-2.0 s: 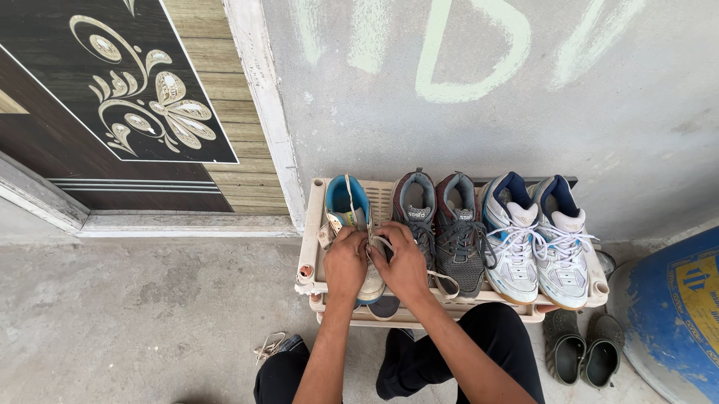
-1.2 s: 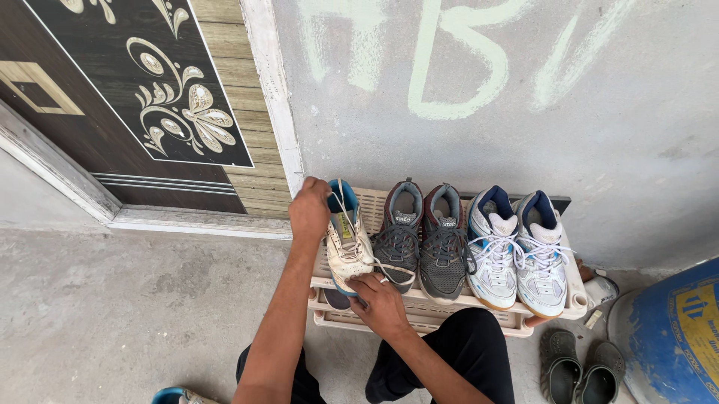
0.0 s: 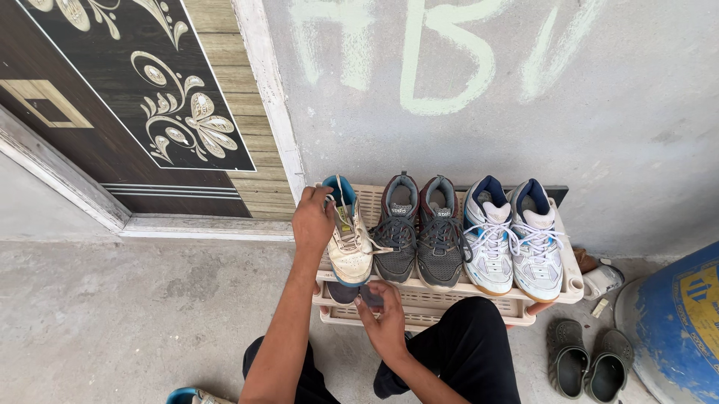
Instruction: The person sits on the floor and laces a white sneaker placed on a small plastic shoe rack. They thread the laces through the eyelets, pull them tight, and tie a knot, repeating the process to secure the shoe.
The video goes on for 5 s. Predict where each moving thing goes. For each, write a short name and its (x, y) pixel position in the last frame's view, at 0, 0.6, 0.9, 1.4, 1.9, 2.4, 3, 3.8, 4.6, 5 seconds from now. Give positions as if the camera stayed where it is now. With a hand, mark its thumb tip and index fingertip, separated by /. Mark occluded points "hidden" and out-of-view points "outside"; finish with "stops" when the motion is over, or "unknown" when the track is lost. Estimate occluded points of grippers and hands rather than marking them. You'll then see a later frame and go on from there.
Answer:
off-white shoelace: (346, 228) (345, 226) (332, 214) (341, 229) (351, 228) (353, 226) (350, 225) (340, 205) (346, 220) (349, 226)
left hand: (332, 202)/(331, 192) (346, 224)/(346, 223) (308, 182)/(310, 182) (348, 235)/(349, 220) (351, 228)/(353, 226) (355, 237)/(356, 227) (356, 237)/(355, 232) (334, 200)/(334, 200) (348, 248)/(325, 223) (340, 264)/(321, 244)
right hand: (356, 299)/(364, 285) (356, 273)/(352, 293) (365, 279)/(361, 300) (367, 276)/(361, 296) (357, 272)/(345, 285) (359, 271)/(346, 285) (357, 272)/(345, 287) (358, 273)/(345, 287) (356, 278)/(351, 298) (351, 230)/(357, 225)

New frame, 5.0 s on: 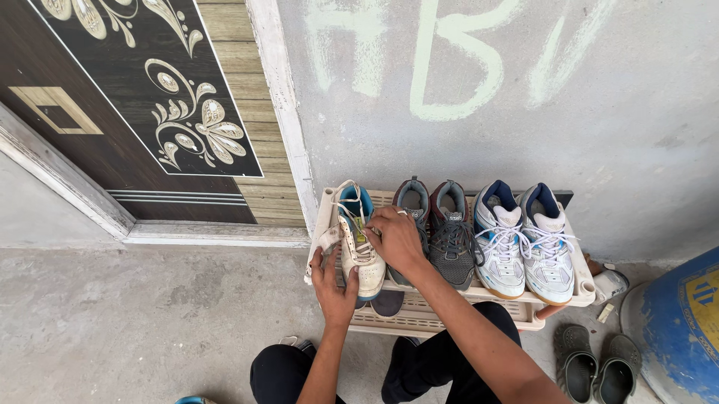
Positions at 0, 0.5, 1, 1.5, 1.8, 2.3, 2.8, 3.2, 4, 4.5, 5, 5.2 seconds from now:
off-white shoelace: (364, 231) (358, 226) (352, 209) (372, 179) (362, 207) (358, 213) (332, 234) (335, 241) (388, 184) (349, 249) (344, 251) (344, 252)
left hand: (356, 269)/(336, 250) (355, 269)/(348, 260) (356, 268)/(348, 259) (358, 267)/(348, 257) (356, 265)/(348, 258) (358, 263)/(346, 252) (359, 261)/(342, 251) (353, 253)/(351, 247) (349, 252)/(351, 252) (331, 259)/(332, 248) (342, 257)/(338, 251) (337, 252)/(336, 247)
right hand: (367, 236)/(372, 231) (363, 237)/(362, 234) (348, 213)/(359, 203) (380, 166)/(377, 161) (375, 176)/(374, 164) (351, 211)/(359, 208) (324, 233)/(326, 231) (329, 236)/(329, 236) (441, 102)/(431, 98) (352, 251)/(345, 253) (349, 268)/(344, 257) (346, 272)/(341, 261)

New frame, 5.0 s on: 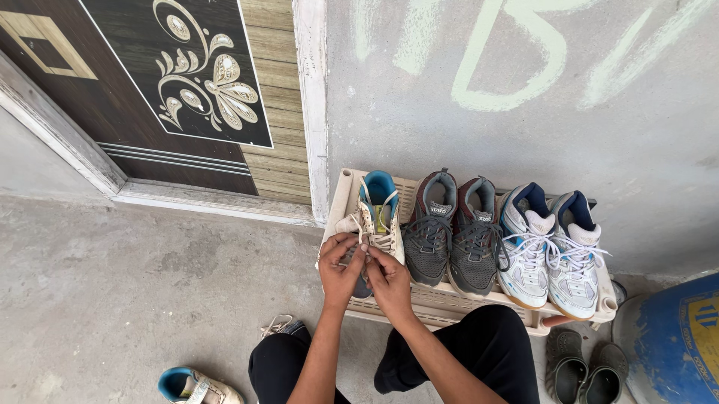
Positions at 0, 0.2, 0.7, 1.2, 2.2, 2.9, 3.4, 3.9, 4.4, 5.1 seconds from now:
off-white shoelace: (365, 240) (364, 242) (376, 239) (371, 234) (373, 245) (373, 242) (371, 242) (371, 236) (380, 235) (380, 239)
left hand: (364, 247)/(359, 240) (358, 240)/(357, 235) (361, 241)/(361, 231) (361, 228)/(358, 225) (368, 240)/(361, 240) (368, 238)/(366, 235) (361, 238)/(362, 232) (355, 231)/(377, 213) (354, 230)/(366, 221) (355, 229)/(367, 217)
right hand: (369, 259)/(364, 246) (365, 263)/(360, 251) (385, 246)/(383, 235) (386, 236)/(377, 223) (379, 240)/(374, 224) (379, 241)/(374, 227) (375, 240)/(372, 232) (377, 243)/(377, 235) (403, 225)/(407, 220) (399, 250)/(394, 234)

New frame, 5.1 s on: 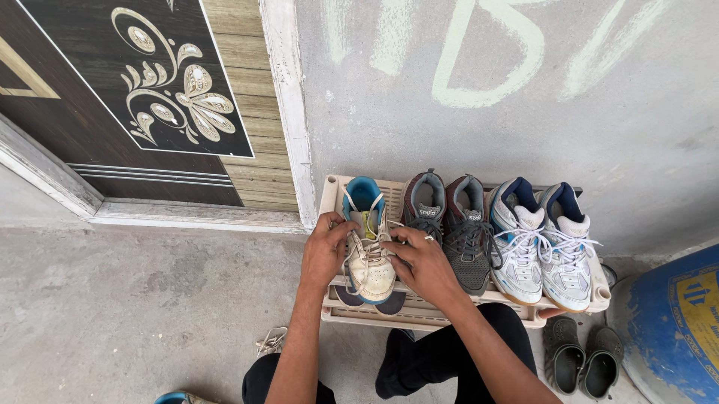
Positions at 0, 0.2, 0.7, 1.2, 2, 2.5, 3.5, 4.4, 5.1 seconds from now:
off-white shoelace: (372, 249) (362, 244) (400, 212) (426, 207) (381, 246) (383, 245) (443, 239) (406, 247) (391, 241)
left hand: (346, 239)/(357, 226) (347, 238)/(357, 225) (344, 241)/(356, 230) (347, 241)/(359, 229) (392, 284)/(357, 237) (398, 285)/(357, 252) (373, 245)/(372, 239) (369, 243)/(367, 241) (371, 252)/(369, 249)
right hand: (392, 259)/(386, 243) (368, 246)/(362, 235) (424, 199)/(426, 195) (474, 182)/(478, 175) (376, 235)/(371, 225) (385, 251)/(391, 244) (527, 240)/(521, 229) (442, 240)/(447, 216) (380, 245)/(378, 246)

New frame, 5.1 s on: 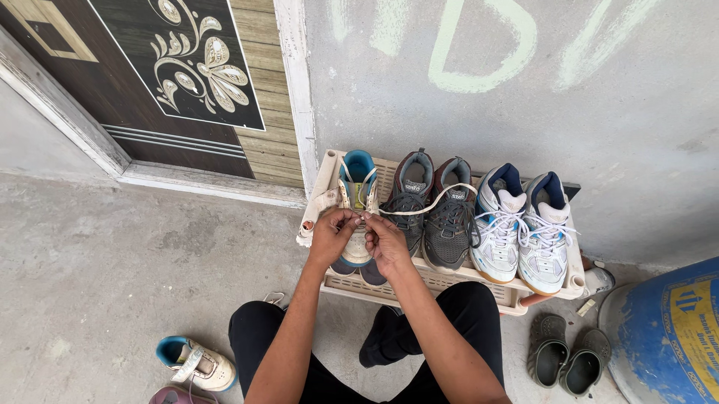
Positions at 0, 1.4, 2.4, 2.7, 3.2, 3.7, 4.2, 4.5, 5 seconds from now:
off-white shoelace: (379, 213) (364, 220) (369, 216) (368, 217) (357, 215) (357, 215) (347, 216) (351, 218) (354, 219)
left hand: (358, 221)/(357, 219) (343, 232)/(349, 235) (322, 232)/(316, 215) (364, 224)/(365, 214) (346, 209)/(347, 205) (351, 212)/(351, 207) (339, 213)/(341, 206) (343, 213)/(342, 208) (346, 213)/(346, 208)
right hand: (367, 215)/(366, 217) (388, 212)/(381, 210) (379, 216)/(373, 217) (369, 227)/(362, 232) (374, 212)/(373, 198) (357, 203)/(355, 185) (356, 197)/(353, 183) (360, 195)/(359, 187) (361, 197)/(359, 189)

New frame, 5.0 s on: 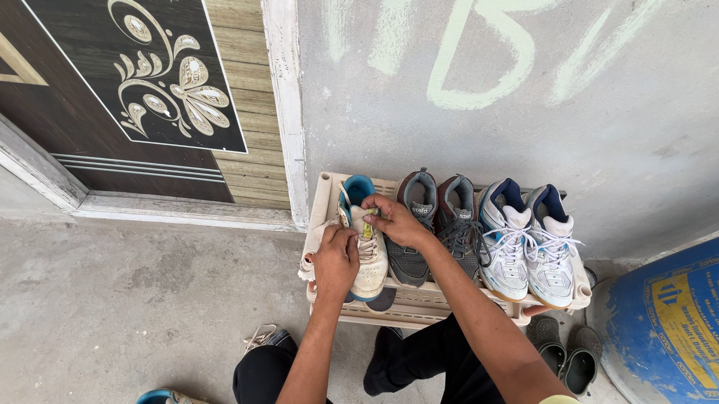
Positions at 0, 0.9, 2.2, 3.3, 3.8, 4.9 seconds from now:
off-white shoelace: (362, 244) (360, 244) (368, 242) (366, 248) (370, 246) (470, 234)
left hand: (354, 238)/(353, 233) (356, 238)/(356, 233) (363, 239)/(365, 227) (363, 204)/(359, 211) (365, 203)/(364, 212) (363, 202)/(361, 207)
right hand: (365, 219)/(362, 210) (361, 221)/(358, 212) (362, 219)/(360, 207) (375, 249)/(380, 232) (378, 246)/(379, 235) (621, 256)/(614, 253)

